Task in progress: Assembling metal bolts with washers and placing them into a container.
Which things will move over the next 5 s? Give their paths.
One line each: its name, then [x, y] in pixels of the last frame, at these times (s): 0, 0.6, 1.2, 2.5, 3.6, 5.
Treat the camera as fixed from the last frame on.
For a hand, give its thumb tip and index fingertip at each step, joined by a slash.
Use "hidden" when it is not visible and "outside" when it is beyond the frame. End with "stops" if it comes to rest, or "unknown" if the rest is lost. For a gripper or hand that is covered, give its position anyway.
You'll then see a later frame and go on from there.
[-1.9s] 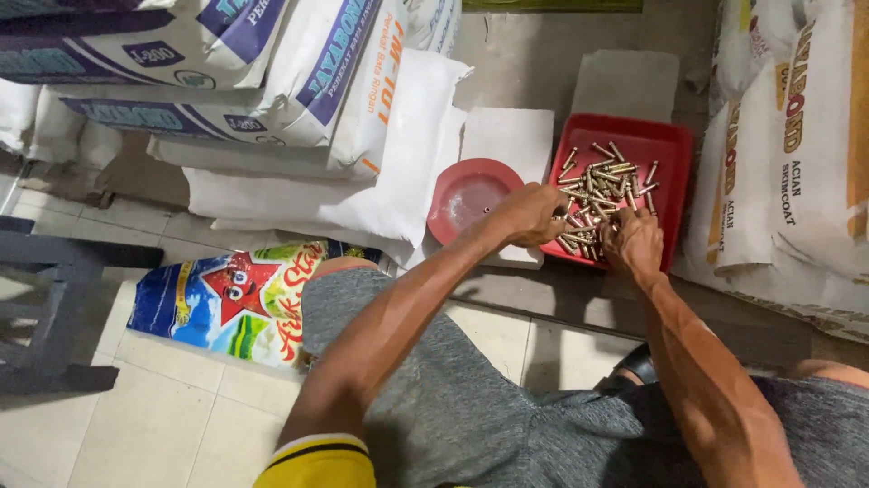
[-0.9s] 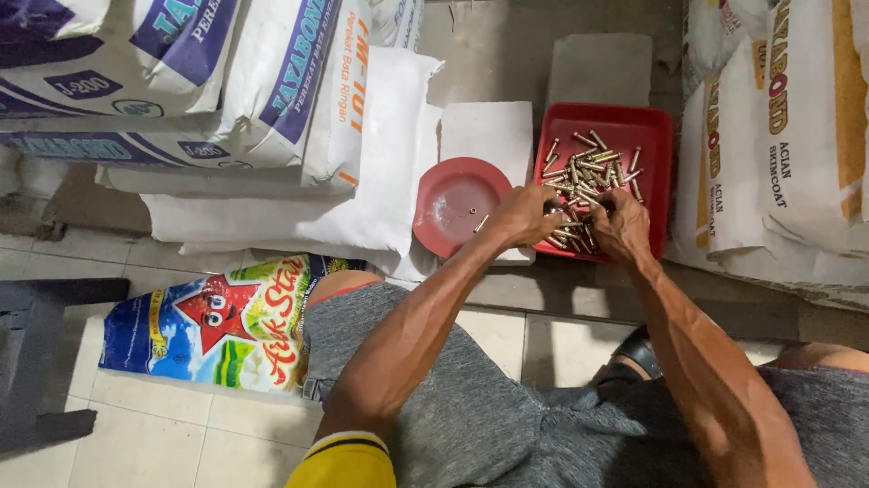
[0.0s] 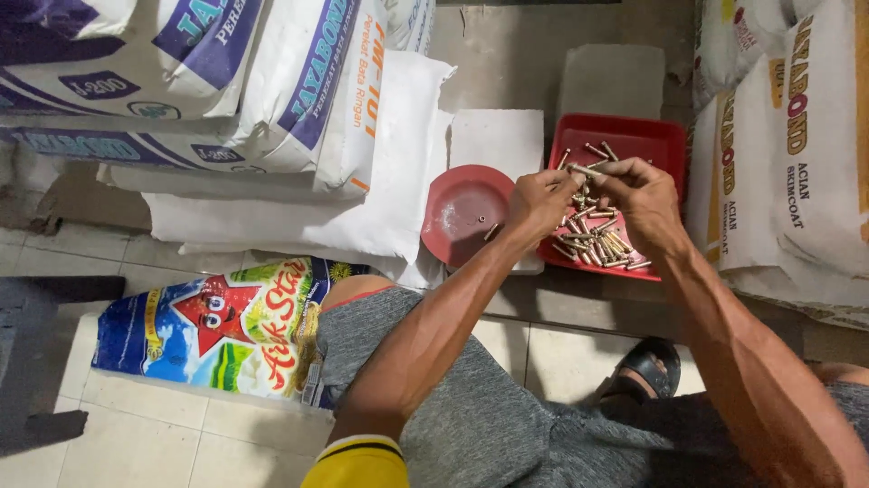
metal anchor bolt: [585, 171] [601, 179] [593, 173] [594, 172] [584, 183] [577, 187]
handful of metal bolts: hidden hidden hidden hidden [565, 198] [529, 180]
left hand: [578, 178]/[567, 175] [604, 200]/[596, 185] [583, 171]/[573, 173] [580, 167]/[582, 171] [570, 177]/[569, 169] [553, 177]/[540, 168]
right hand: [595, 177]/[600, 168] [602, 180]/[602, 186] [598, 172]/[601, 169] [611, 170]/[614, 169] [590, 172]/[581, 180] [578, 199]/[579, 191]

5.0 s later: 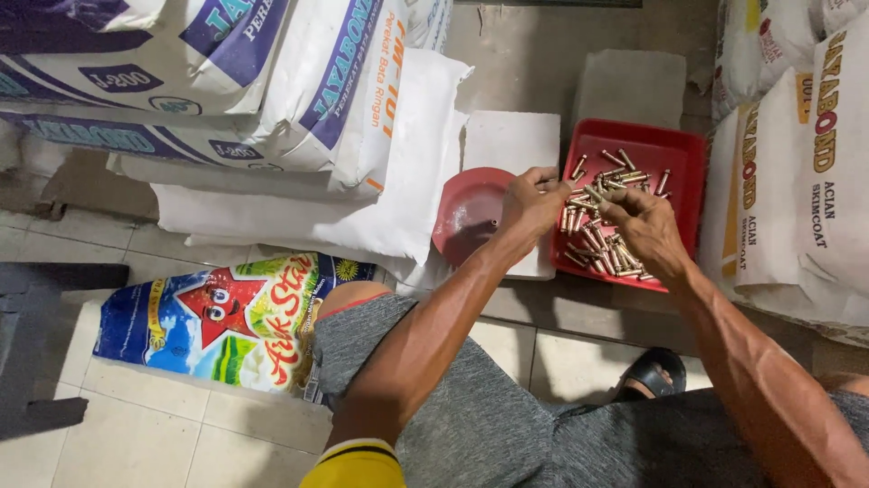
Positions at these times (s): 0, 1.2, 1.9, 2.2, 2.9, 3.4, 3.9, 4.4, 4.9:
handful of metal bolts: [546, 186] [543, 164] [547, 163] [563, 177] [572, 196] [570, 201] [575, 199] [569, 200] [572, 206]
left hand: [572, 184]/[558, 174] [545, 153]/[540, 145] [552, 150]/[543, 146] [568, 185]/[566, 171] [582, 209]/[583, 203] [581, 205]/[576, 203] [581, 210]/[577, 201] [569, 212]/[568, 202] [580, 218]/[581, 210]
right hand: [595, 207]/[596, 199] [538, 251]/[531, 239] [492, 246]/[488, 228] [601, 183]/[595, 182] [586, 266]/[587, 248] [619, 238]/[618, 223] [622, 225]/[627, 218] [605, 239]/[639, 209] [647, 222]/[655, 230]

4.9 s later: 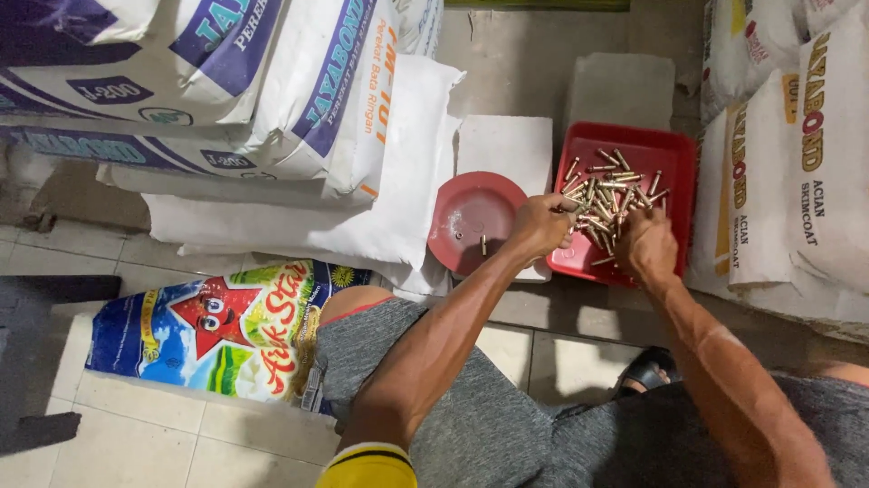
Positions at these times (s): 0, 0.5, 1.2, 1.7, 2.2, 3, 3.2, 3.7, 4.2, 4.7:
metal anchor bolt: hidden [592, 198] [582, 196] [581, 195] [571, 195] [573, 194] [569, 194] [540, 187] [510, 197] [494, 213]
left hand: [574, 220]/[575, 212] [574, 213]/[575, 204] [561, 183]/[553, 192] [562, 183]/[552, 193] [552, 184]/[543, 193] [553, 182]/[544, 193] [548, 181]/[539, 192] [523, 176]/[516, 189] [496, 186]/[491, 197] [484, 201]/[481, 208]
right hand: [640, 222]/[648, 230] [601, 198]/[598, 213] [597, 195]/[600, 190] [593, 196]/[593, 192] [582, 196]/[584, 192] [587, 189]/[584, 186] [576, 195]/[578, 183] [554, 192]/[552, 179] [529, 202]/[525, 191] [498, 217]/[503, 208]

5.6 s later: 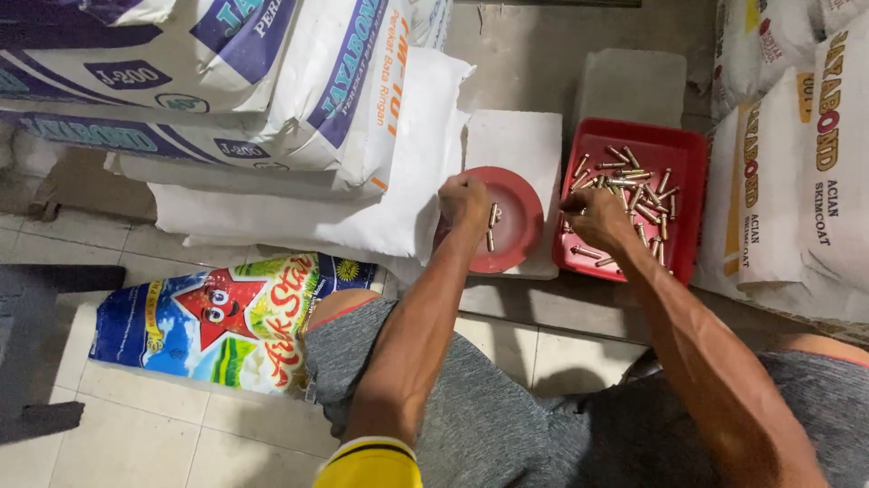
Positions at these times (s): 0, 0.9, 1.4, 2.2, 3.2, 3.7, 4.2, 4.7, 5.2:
metal anchor bolt: hidden [569, 188] [534, 184] [518, 191] [511, 197] [502, 206] [500, 211] [491, 210] [486, 210]
left hand: [474, 184]/[474, 188] [559, 188]/[558, 189] [516, 183]/[516, 183] [503, 186]/[503, 186] [499, 193]/[501, 197] [489, 198]/[490, 203] [470, 200]/[482, 211] [469, 204]/[476, 216] [470, 207]/[472, 210]
right hand: [563, 224]/[559, 215] [568, 192]/[582, 175] [548, 185]/[549, 173] [537, 189]/[537, 187] [523, 192]/[524, 201] [513, 208]/[516, 209] [511, 217]/[514, 212] [508, 223]/[510, 214] [509, 228]/[506, 218]

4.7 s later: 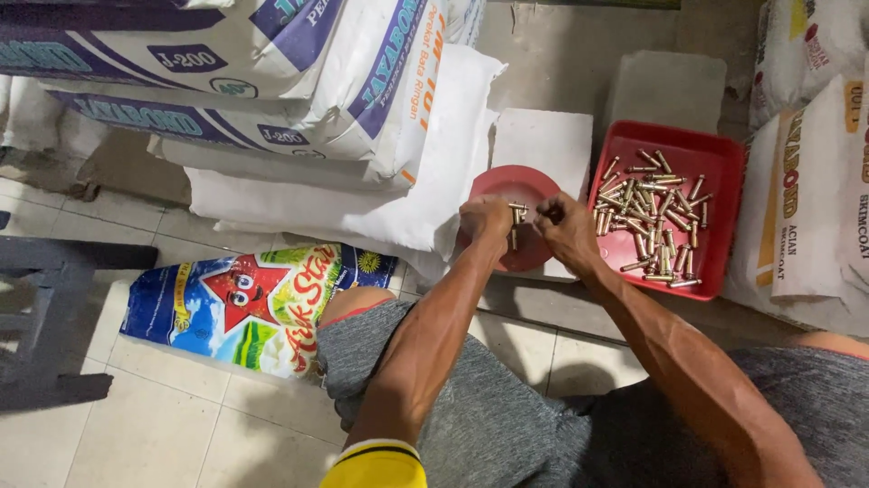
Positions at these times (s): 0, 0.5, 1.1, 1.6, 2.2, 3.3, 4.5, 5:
metal anchor bolt: hidden hidden hidden [621, 206] [556, 190] [530, 205] [520, 218] [518, 224]
left hand: [495, 199]/[502, 211] [497, 201]/[498, 205] [515, 198]/[517, 203] [573, 201]/[566, 190] [539, 186]/[536, 182] [515, 205]/[521, 207] [499, 209]/[499, 221] [494, 213]/[497, 228]
right hand: [534, 220]/[536, 211] [534, 226]/[532, 215] [656, 243]/[660, 240] [628, 218]/[632, 211] [571, 188]/[572, 189] [542, 212]/[544, 204] [532, 220]/[533, 216] [523, 232]/[527, 215]

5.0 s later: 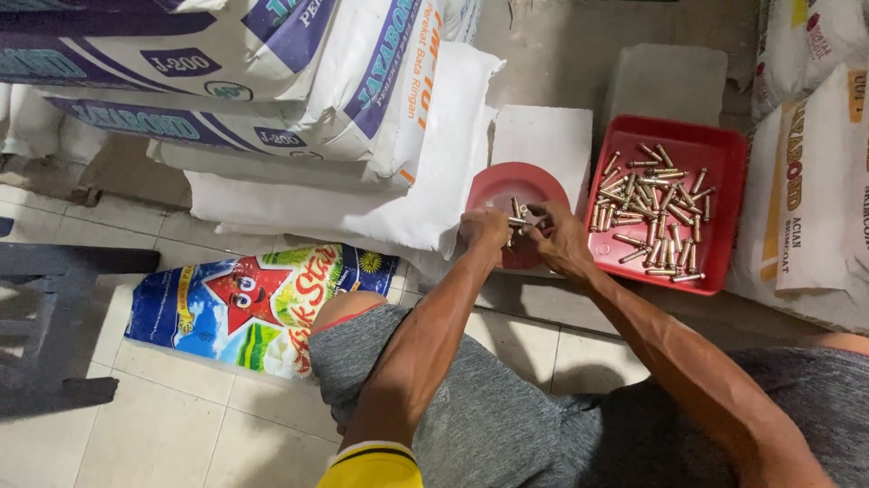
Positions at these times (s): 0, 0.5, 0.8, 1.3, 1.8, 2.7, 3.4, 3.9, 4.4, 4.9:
metal anchor bolt: hidden hidden hidden [567, 204] [546, 200] [536, 204] [525, 208] [526, 216] [518, 222] [520, 230]
left hand: [494, 211]/[497, 226] [506, 234]/[503, 238] [506, 203]/[508, 204] [574, 214]/[575, 191] [536, 206]/[544, 198] [526, 206]/[530, 201] [524, 210]/[527, 207] [516, 218]/[524, 216] [511, 228]/[517, 220] [509, 231]/[514, 227]
right hand: [523, 229]/[527, 211] [577, 224]/[573, 213] [644, 233]/[639, 228] [589, 209]/[583, 199] [557, 197]/[560, 189] [548, 203]/[548, 195] [537, 205]/[535, 205] [533, 217]/[533, 206] [532, 220]/[529, 206] [529, 228]/[527, 215]

